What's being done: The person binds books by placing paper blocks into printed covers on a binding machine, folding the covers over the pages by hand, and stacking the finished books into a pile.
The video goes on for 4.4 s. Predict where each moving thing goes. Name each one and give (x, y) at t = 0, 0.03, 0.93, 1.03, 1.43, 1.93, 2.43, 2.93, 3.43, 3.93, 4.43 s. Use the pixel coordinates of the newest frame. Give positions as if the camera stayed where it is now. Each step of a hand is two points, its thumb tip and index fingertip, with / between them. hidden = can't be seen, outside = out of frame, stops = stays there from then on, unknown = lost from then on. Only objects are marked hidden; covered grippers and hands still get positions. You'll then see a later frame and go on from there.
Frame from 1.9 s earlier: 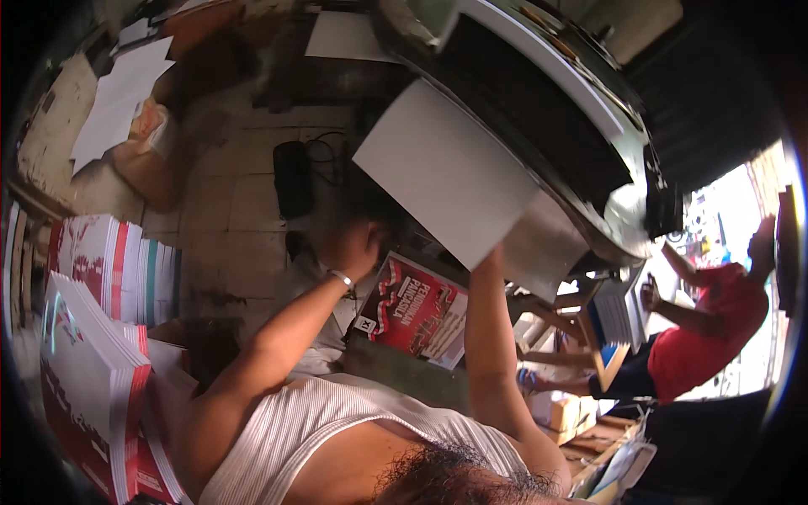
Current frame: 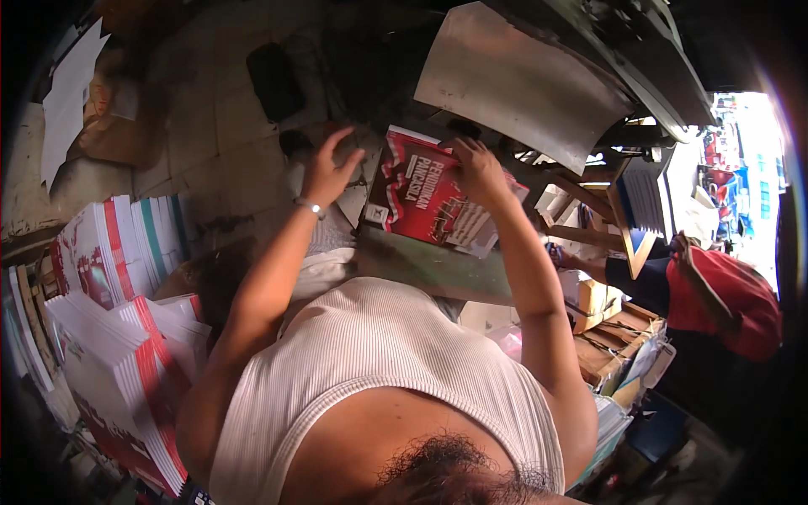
red and white Pancasila book: outside outside outside outside outside outside outside (555, 26) (602, 75) (492, 120) (434, 193)
left hand: (350, 148)/(341, 130) (362, 148)/(353, 128) (407, 146)/(409, 142) (409, 146)/(409, 142) (391, 137)/(377, 112) (339, 175)/(311, 142) (344, 166)/(322, 134) (333, 177)/(311, 147) (332, 178)/(312, 151) (330, 176)/(308, 153) (393, 146)/(391, 127)
right hand: (456, 174)/(451, 153) (455, 171)/(451, 151) (504, 182)/(511, 180) (505, 181)/(511, 179) (486, 123)/(496, 102) outside outside (575, 31)/(562, 6) (593, 70)/(589, 50) (528, 139)/(528, 128) (448, 164)/(447, 143)

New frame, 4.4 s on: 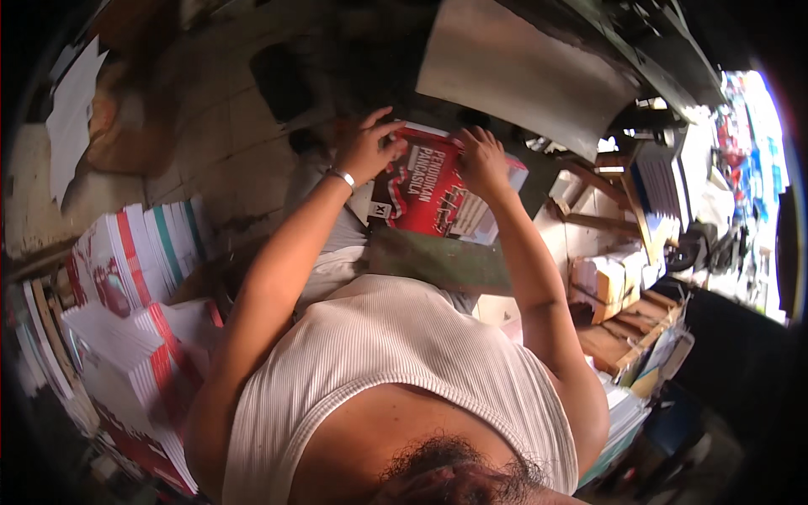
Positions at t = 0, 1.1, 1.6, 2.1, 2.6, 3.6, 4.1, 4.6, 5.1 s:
stack of red and white books: hidden (445, 168) (445, 168) (445, 168) (433, 163) stops
red and white Pancasila book: (442, 186) (441, 197) (433, 227) (451, 197) (433, 163) stops
left hand: (396, 141)/(393, 122) (384, 159)/(377, 147) (345, 205)/(343, 189) (360, 132)/(348, 109) (360, 181)/(355, 181) (366, 195)/(368, 191) (366, 185)/(366, 187) (357, 174)/(360, 177) (366, 181)/(367, 181)
right hand: (455, 155)/(452, 134) (507, 193)/(513, 186) (495, 252)/(507, 245) (509, 178)/(542, 165) (459, 197)/(482, 185) (457, 209)/(476, 191) (450, 198)/(466, 182) (450, 195)/(463, 188) (449, 199)/(464, 191)

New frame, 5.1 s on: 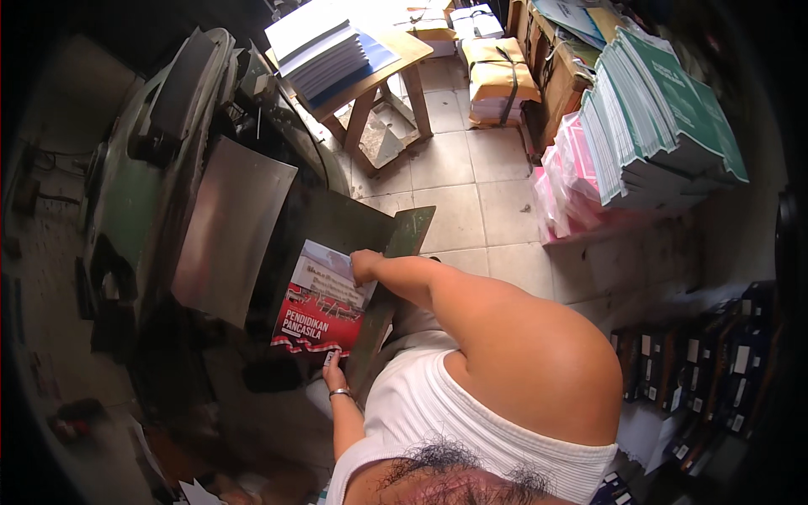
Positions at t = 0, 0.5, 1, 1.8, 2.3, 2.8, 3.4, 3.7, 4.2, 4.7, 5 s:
left hand: (334, 352)/(337, 349) (347, 350)/(345, 352) (352, 352)/(348, 360) (309, 349)/(270, 363) (282, 322)/(274, 315) (290, 324)/(285, 320) (291, 321)/(288, 319) (289, 330)/(286, 326) (284, 330)/(285, 327) (298, 325)/(291, 320) (319, 334)/(304, 336)
right hand: (357, 289)/(357, 270) (364, 287)/(359, 261) (367, 287)/(358, 245) (352, 282)/(331, 235) (339, 276)/(308, 244) (296, 283)/(297, 274) (287, 309)/(290, 300) (287, 310)/(291, 302) (284, 314)/(286, 305) (296, 263)/(300, 254) (317, 246)/(306, 228)

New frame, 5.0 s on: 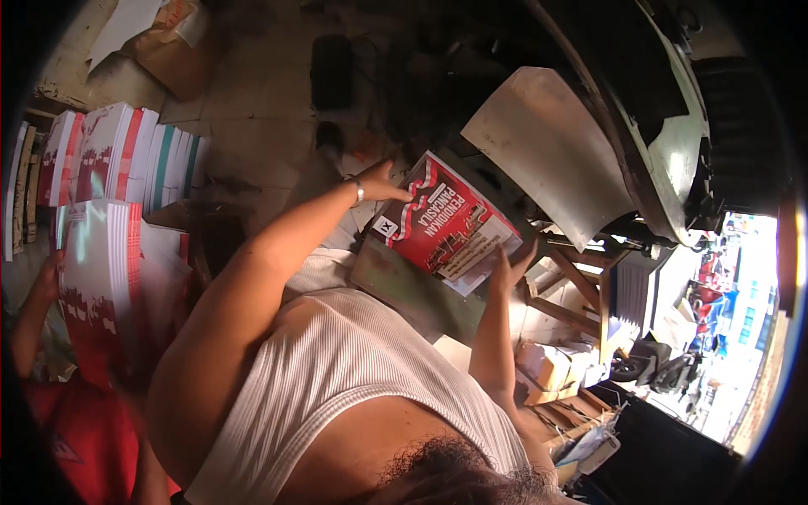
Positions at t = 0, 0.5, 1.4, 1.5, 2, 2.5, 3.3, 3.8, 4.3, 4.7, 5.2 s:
stack of red and white books: (447, 225) (446, 228) (290, 253) (182, 286) (110, 274) (126, 273) stops
left hand: (408, 196)/(402, 164) (406, 207)/(407, 199) (181, 390)/(126, 363) (129, 406)/(103, 413) (114, 378)/(102, 379) (107, 424)/(102, 411) (404, 288)/(403, 261) (380, 289)/(394, 252) (382, 284)/(395, 257) (387, 291)/(397, 261) (399, 297)/(403, 249)
right hand: (509, 241)/(527, 234) (485, 263)/(483, 255) (486, 151)/(454, 125) (256, 154)/(265, 125) (99, 187)/(81, 190) (186, 176)/(174, 133) (495, 308)/(398, 237) (408, 302)/(431, 257) (602, 226)/(633, 229) (492, 257)/(512, 241) (383, 303)/(405, 264)

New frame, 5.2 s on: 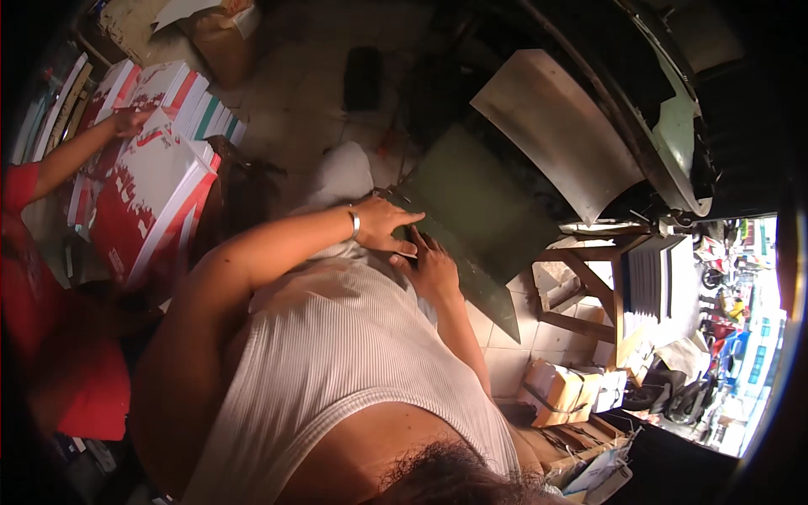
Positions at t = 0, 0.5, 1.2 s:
left hand: (411, 257)/(418, 217) (419, 266)/(423, 246) (302, 138)/(305, 137)
right hand: (395, 261)/(419, 228) (400, 266)/(432, 250) (407, 282)/(430, 256)

